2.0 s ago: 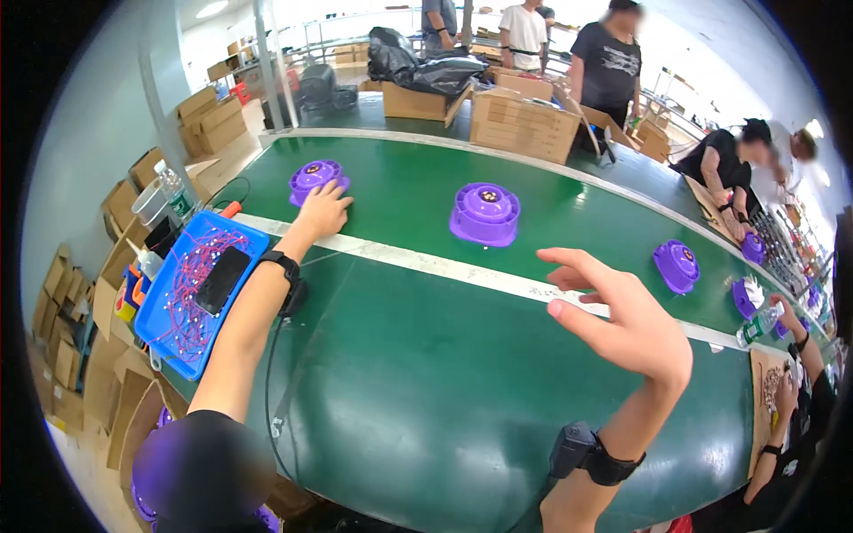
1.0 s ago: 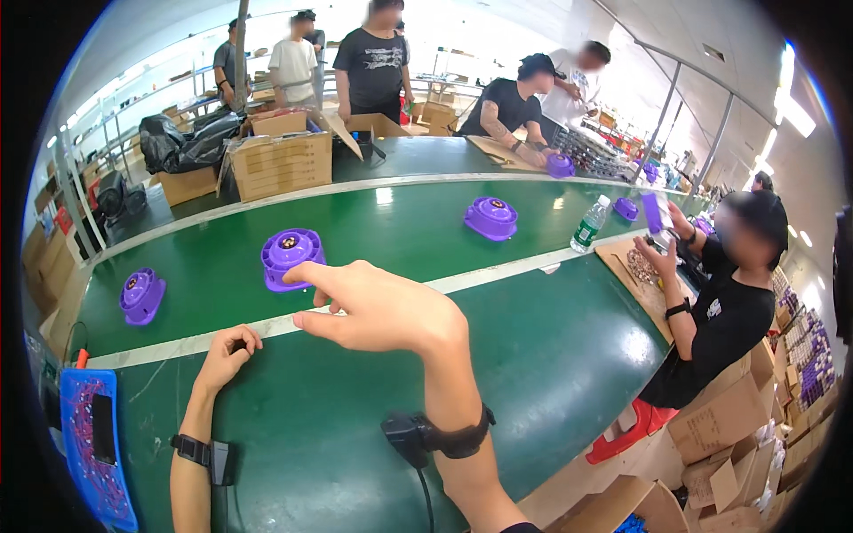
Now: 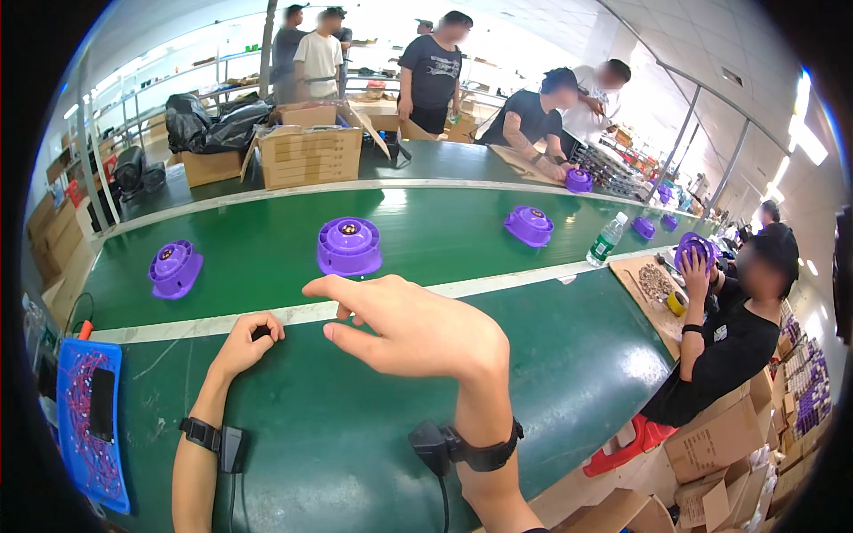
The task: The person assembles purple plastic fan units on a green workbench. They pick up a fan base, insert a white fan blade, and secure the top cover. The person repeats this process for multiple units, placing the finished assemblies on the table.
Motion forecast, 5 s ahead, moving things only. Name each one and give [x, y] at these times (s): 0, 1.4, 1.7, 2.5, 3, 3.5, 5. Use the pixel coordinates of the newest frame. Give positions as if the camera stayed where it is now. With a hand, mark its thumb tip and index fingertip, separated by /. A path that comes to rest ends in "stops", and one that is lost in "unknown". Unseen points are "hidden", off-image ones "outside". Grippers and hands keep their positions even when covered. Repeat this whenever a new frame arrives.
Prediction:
left hand: [270, 341]/[272, 340] [267, 339]/[270, 343] [265, 339]/[269, 343] [266, 339]/[268, 343] [266, 340]/[268, 343] [265, 340]/[266, 343] [219, 400]/[225, 397]
right hand: [337, 329]/[324, 292] [334, 332]/[324, 291] [331, 332]/[322, 291] [333, 332]/[321, 292] [332, 332]/[320, 294] [328, 333]/[316, 296] [372, 313]/[345, 269]

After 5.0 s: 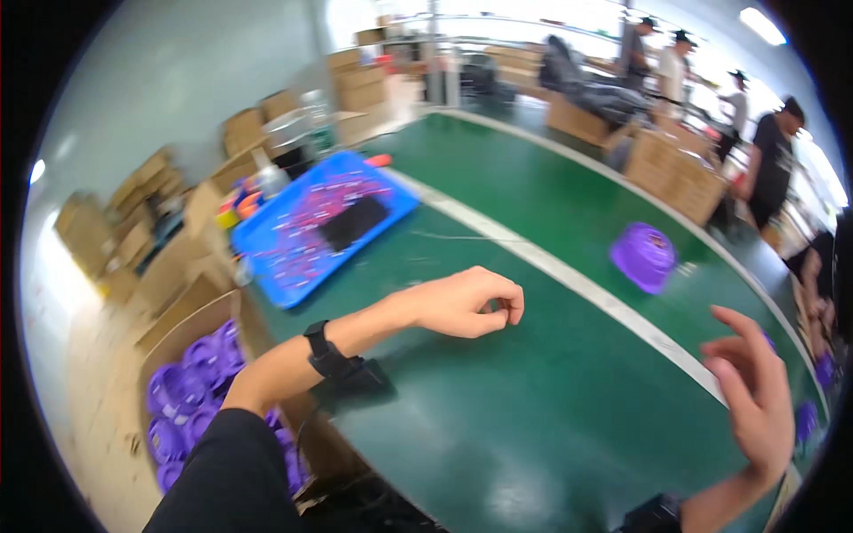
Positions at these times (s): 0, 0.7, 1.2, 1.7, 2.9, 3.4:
purple fan housing: hidden hidden [257, 413] [267, 305] [691, 272] [691, 272]
purple fan housing with white blade: hidden hidden hidden hidden [184, 398] [193, 384]
left hand: [503, 318]/[509, 320] [250, 386]/[245, 361] [256, 399]/[246, 365] [231, 289]/[227, 230] [190, 366]/[178, 350] [183, 376]/[178, 371]
right hand: [721, 368]/[722, 315] [703, 346]/[702, 298] [706, 355]/[708, 312] [682, 341]/[685, 304] [537, 347]/[518, 337] [555, 392]/[538, 375]

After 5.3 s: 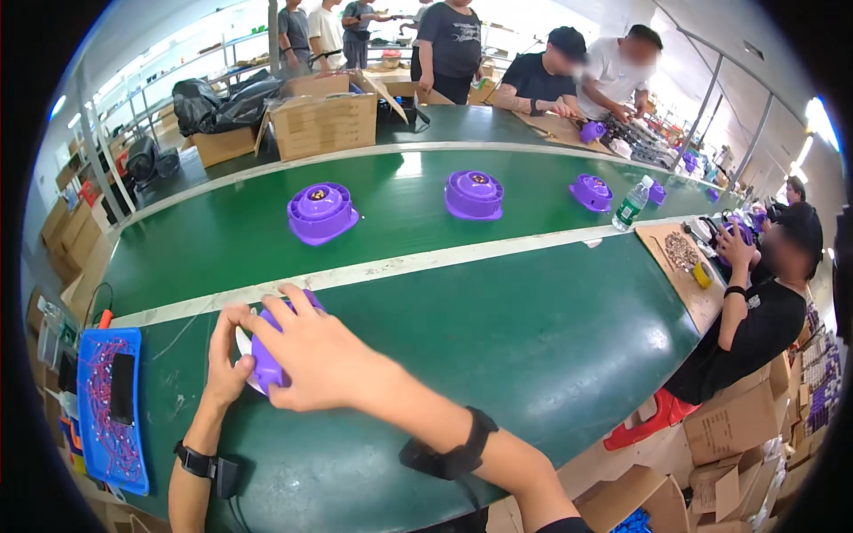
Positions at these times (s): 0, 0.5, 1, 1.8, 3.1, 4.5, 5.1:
purple fan housing with white blade: [273, 346] [304, 375] [314, 373] [336, 380] [321, 311] [283, 206] [283, 206]
left hand: [250, 361]/[250, 309] [315, 416]/[296, 324] [317, 415]/[297, 333] [310, 427]/[300, 347] [273, 301]/[296, 293] unknown
right hand: [281, 386]/[251, 314] [326, 419]/[282, 319] [323, 417]/[292, 334] [327, 419]/[295, 343] [365, 254]/[349, 253] [386, 281]/[380, 284] [394, 278]/[386, 281]

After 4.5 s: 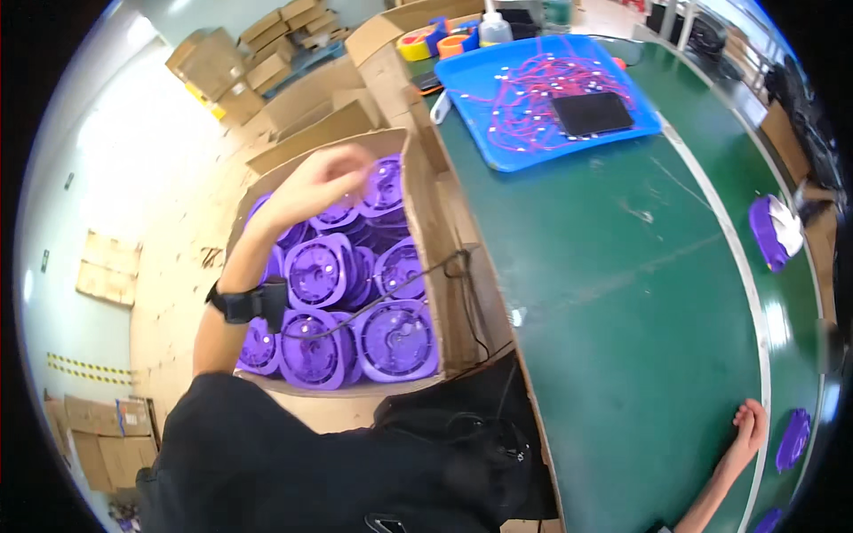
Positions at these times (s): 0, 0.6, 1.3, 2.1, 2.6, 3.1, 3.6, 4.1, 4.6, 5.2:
purple fan housing: [315, 349] [306, 349] [514, 131] hidden hidden hidden hidden hidden hidden [790, 433]
left hand: [366, 178]/[377, 173] [318, 343]/[345, 312] [438, 81]/[459, 72] [798, 409]/[820, 370] [782, 383]/[818, 383] unknown
right hand: [751, 409]/[748, 402] [753, 416]/[749, 407] [741, 398]/[740, 384] unknown

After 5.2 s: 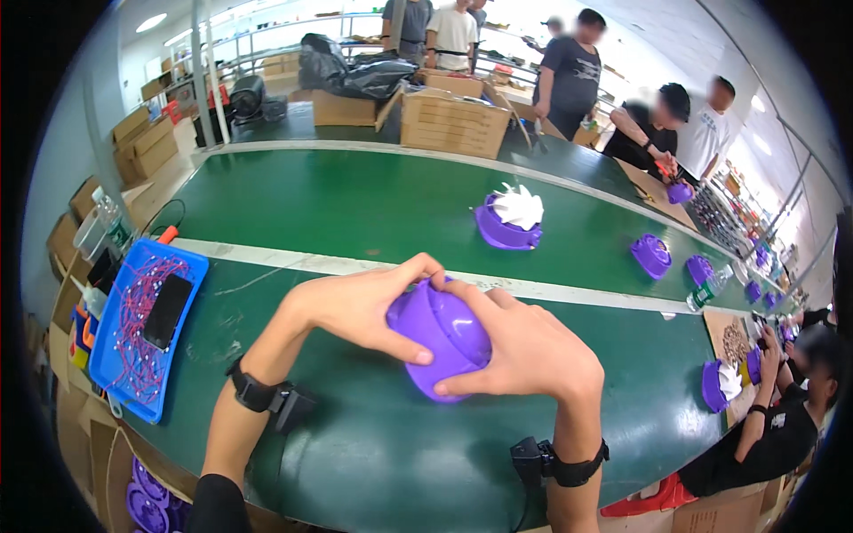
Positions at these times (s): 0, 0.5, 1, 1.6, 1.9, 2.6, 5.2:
purple fan housing: [441, 338] [384, 228] [319, 199] [481, 214] stops
left hand: [424, 362]/[440, 285] [388, 248]/[358, 209] [310, 220]/[300, 210] [311, 279]/[320, 245] [241, 401]/[251, 355] unknown
right hand: [445, 388]/[456, 286] [479, 320]/[475, 276] [467, 325]/[460, 289] [469, 337]/[464, 298] [488, 325]/[484, 288] [484, 317]/[479, 275] [425, 366]/[411, 301]

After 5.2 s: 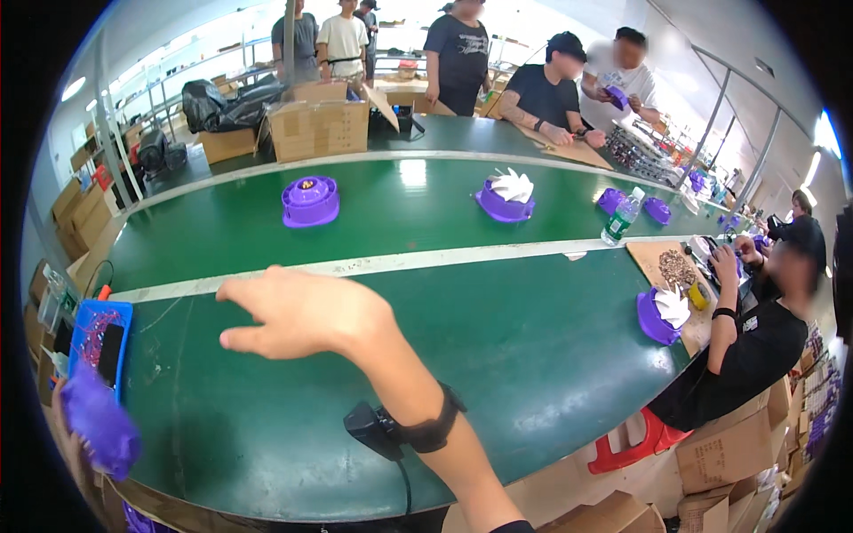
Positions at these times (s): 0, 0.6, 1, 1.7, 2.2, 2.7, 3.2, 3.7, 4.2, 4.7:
purple fan housing: [99, 421] [284, 288] [248, 235] [247, 220] stops
purple fan housing: hidden hidden hidden hidden outside outside [134, 394] [277, 263] [275, 266] [270, 270]
left hand: [87, 407]/[74, 363] [243, 276]/[264, 273] [221, 225]/[224, 231] [239, 273]/[232, 240] outside unknown
right hand: [234, 337]/[235, 291] [289, 256]/[294, 250] [306, 275]/[295, 274] [300, 276]/[290, 280] [309, 273]/[310, 284] [292, 290]/[291, 301] [249, 297]/[242, 280] [310, 259]/[296, 265] [326, 246]/[302, 255] [292, 275]/[307, 254]

